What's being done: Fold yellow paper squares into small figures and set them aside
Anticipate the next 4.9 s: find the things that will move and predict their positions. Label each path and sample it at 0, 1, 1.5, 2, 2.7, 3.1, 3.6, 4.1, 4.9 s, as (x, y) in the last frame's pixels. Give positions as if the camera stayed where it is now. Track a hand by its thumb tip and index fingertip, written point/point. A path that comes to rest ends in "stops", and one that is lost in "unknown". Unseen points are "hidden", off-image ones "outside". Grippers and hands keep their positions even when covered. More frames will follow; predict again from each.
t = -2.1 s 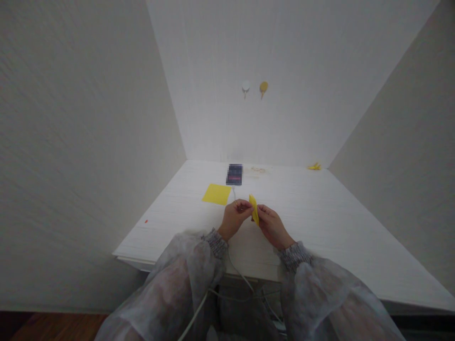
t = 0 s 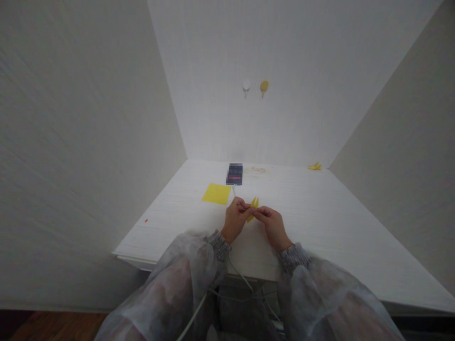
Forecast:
folded yellow paper figure: (253, 207) (254, 218) (254, 218) (253, 221) (252, 218) (252, 212) (252, 214) stops
left hand: (254, 209)/(245, 207) (257, 215)/(247, 211) (259, 215)/(248, 209) (258, 216)/(249, 210) (256, 211)/(246, 205) (251, 205)/(250, 203) (252, 207)/(253, 208) stops

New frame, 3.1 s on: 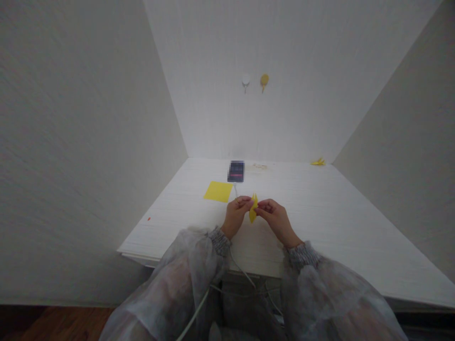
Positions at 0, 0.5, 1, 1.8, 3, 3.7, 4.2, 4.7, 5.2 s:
left hand: (253, 202)/(252, 200) (254, 204)/(255, 205) (255, 205)/(257, 205) (255, 205)/(257, 206) (253, 209)/(249, 206) (252, 213)/(254, 203) (255, 217)/(254, 208) (256, 213)/(255, 209) (258, 214)/(254, 211)

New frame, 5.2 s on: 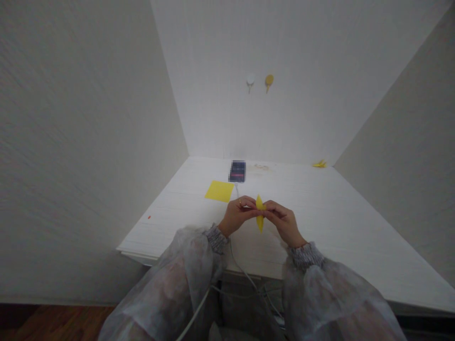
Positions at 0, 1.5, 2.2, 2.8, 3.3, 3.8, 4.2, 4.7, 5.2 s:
folded yellow paper figure: (259, 214) (257, 216) (257, 219) (259, 221) (259, 224) (259, 223) (259, 221) (256, 211) (258, 206)
left hand: (260, 214)/(256, 211) (260, 207)/(252, 200) (259, 207)/(253, 204) (259, 206)/(254, 199) (256, 205)/(257, 203) (259, 209)/(254, 202) (258, 207)/(250, 201) (254, 202)/(246, 197) (260, 201)/(260, 211)
right hand: (264, 213)/(263, 213) (259, 212)/(262, 210) (258, 214)/(262, 212) (256, 214)/(257, 216) (255, 219)/(256, 220) (255, 217)/(254, 219) (255, 219)/(255, 224) (256, 213)/(254, 217) (263, 212)/(262, 215)

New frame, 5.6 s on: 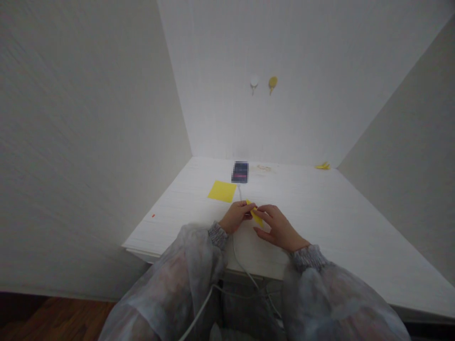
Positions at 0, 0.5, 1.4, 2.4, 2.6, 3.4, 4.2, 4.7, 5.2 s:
folded yellow paper figure: (255, 214) (259, 220) (262, 212) (263, 206) (263, 206) (263, 207) (262, 207) (260, 206) (259, 216)
left hand: (256, 204)/(258, 209) (259, 211)/(254, 208) (262, 219)/(262, 214) (262, 213)/(259, 212) (263, 215)/(260, 213) (263, 215)/(259, 211) (264, 211)/(255, 204) (263, 209)/(255, 203) (260, 207)/(258, 203)
right hand: (258, 225)/(253, 213) (264, 223)/(256, 220) (264, 219)/(263, 220) (266, 213)/(265, 211) (266, 213)/(265, 213) (266, 212)/(267, 213) (264, 212)/(267, 215) (261, 216)/(265, 213) (259, 219)/(266, 217)

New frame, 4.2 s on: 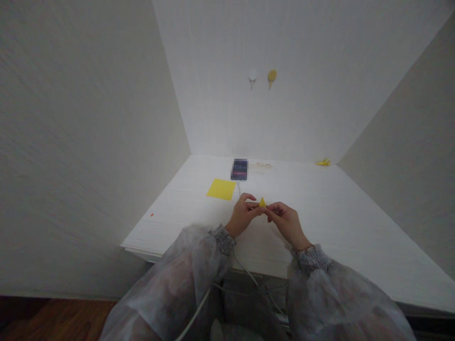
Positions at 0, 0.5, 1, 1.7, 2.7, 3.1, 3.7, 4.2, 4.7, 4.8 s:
folded yellow paper figure: (262, 204) (260, 203) (259, 213) (258, 210) (260, 209) (262, 203) stops
left hand: (265, 208)/(255, 201) (263, 206)/(255, 200) (261, 204)/(258, 200) (265, 211)/(256, 200) (261, 214)/(252, 200) (261, 210)/(253, 198) (264, 212)/(267, 206) (265, 213)/(266, 207) (264, 212)/(265, 205) (263, 211)/(263, 205)
right hand: (264, 209)/(267, 212) (261, 213)/(266, 210) (259, 216)/(267, 214) (260, 218)/(267, 215) (262, 216)/(270, 211) (266, 209)/(266, 207) stops

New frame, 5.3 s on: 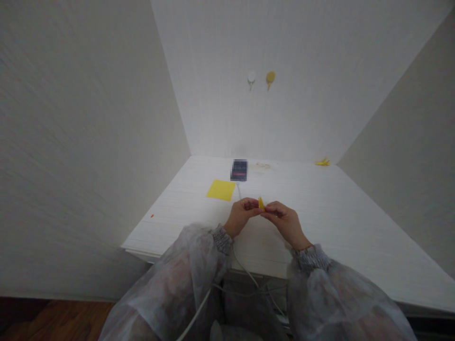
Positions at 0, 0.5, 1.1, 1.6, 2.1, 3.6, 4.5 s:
right hand: (263, 214)/(264, 212) (265, 212)/(264, 211) (265, 213)/(264, 209) (266, 212)/(264, 208) (265, 212)/(264, 208) (264, 211)/(263, 210) (267, 208)/(269, 201)

